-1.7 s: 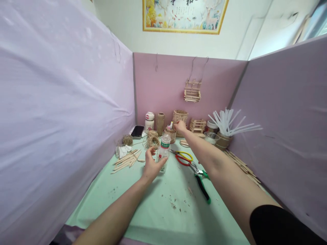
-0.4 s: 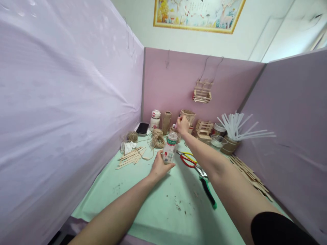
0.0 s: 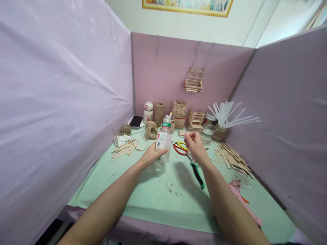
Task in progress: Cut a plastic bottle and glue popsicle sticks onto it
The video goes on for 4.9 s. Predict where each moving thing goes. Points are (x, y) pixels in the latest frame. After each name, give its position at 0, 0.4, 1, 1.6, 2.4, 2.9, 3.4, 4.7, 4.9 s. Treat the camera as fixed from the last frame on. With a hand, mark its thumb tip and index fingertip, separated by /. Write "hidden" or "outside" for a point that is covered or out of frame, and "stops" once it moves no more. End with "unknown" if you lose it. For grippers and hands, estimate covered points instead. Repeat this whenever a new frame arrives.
clear plastic bottle: (163, 144) (165, 149) (164, 152) stops
pink utility knife: (186, 137) (183, 154) (175, 160) (173, 159) (172, 158) (172, 158) (180, 165) (178, 157) (174, 157)
left hand: (167, 149)/(163, 143) (162, 152)/(160, 145) (161, 156)/(161, 146) stops
right hand: (186, 131)/(188, 135) (181, 154)/(183, 148) (178, 164)/(172, 156) (176, 166)/(171, 157) (178, 168)/(170, 154) (177, 168)/(170, 156) (176, 161)/(173, 156) (178, 162)/(174, 152) (177, 163)/(173, 151)

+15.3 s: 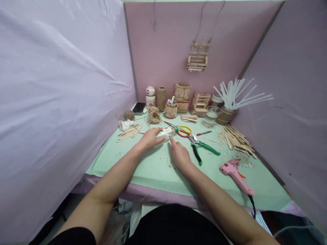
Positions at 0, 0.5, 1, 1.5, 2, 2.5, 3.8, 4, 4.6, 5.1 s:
right hand: (176, 148)/(170, 136) (175, 148)/(170, 137) (175, 147)/(170, 137) (175, 144)/(172, 144) (178, 148)/(173, 144) (178, 149)/(174, 144) (177, 145)/(173, 142) (179, 145)/(176, 142) (177, 140)/(176, 141) (176, 138)/(176, 140)

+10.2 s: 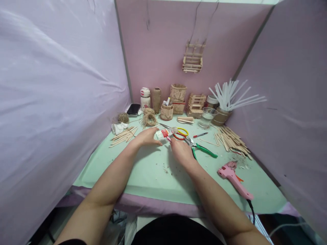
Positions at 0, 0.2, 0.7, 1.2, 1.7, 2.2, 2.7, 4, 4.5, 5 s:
clear plastic bottle: (161, 135) (161, 135) (165, 134) (166, 139) (167, 139) stops
pink utility knife: (169, 140) (170, 140) (172, 139) (173, 139) (174, 140) (174, 142) stops
left hand: (163, 143)/(161, 131) (162, 142)/(161, 133) (162, 141)/(164, 128) (163, 144)/(165, 131) (165, 144)/(166, 132) (164, 146)/(167, 133) (164, 146)/(168, 134) (168, 145)/(168, 135) stops
right hand: (172, 143)/(172, 144) (172, 143)/(172, 144) (173, 139)/(174, 143) (174, 140)/(174, 141) (175, 141)/(174, 144) (175, 143)/(175, 146) (175, 142)/(174, 146) (177, 145)/(177, 148) stops

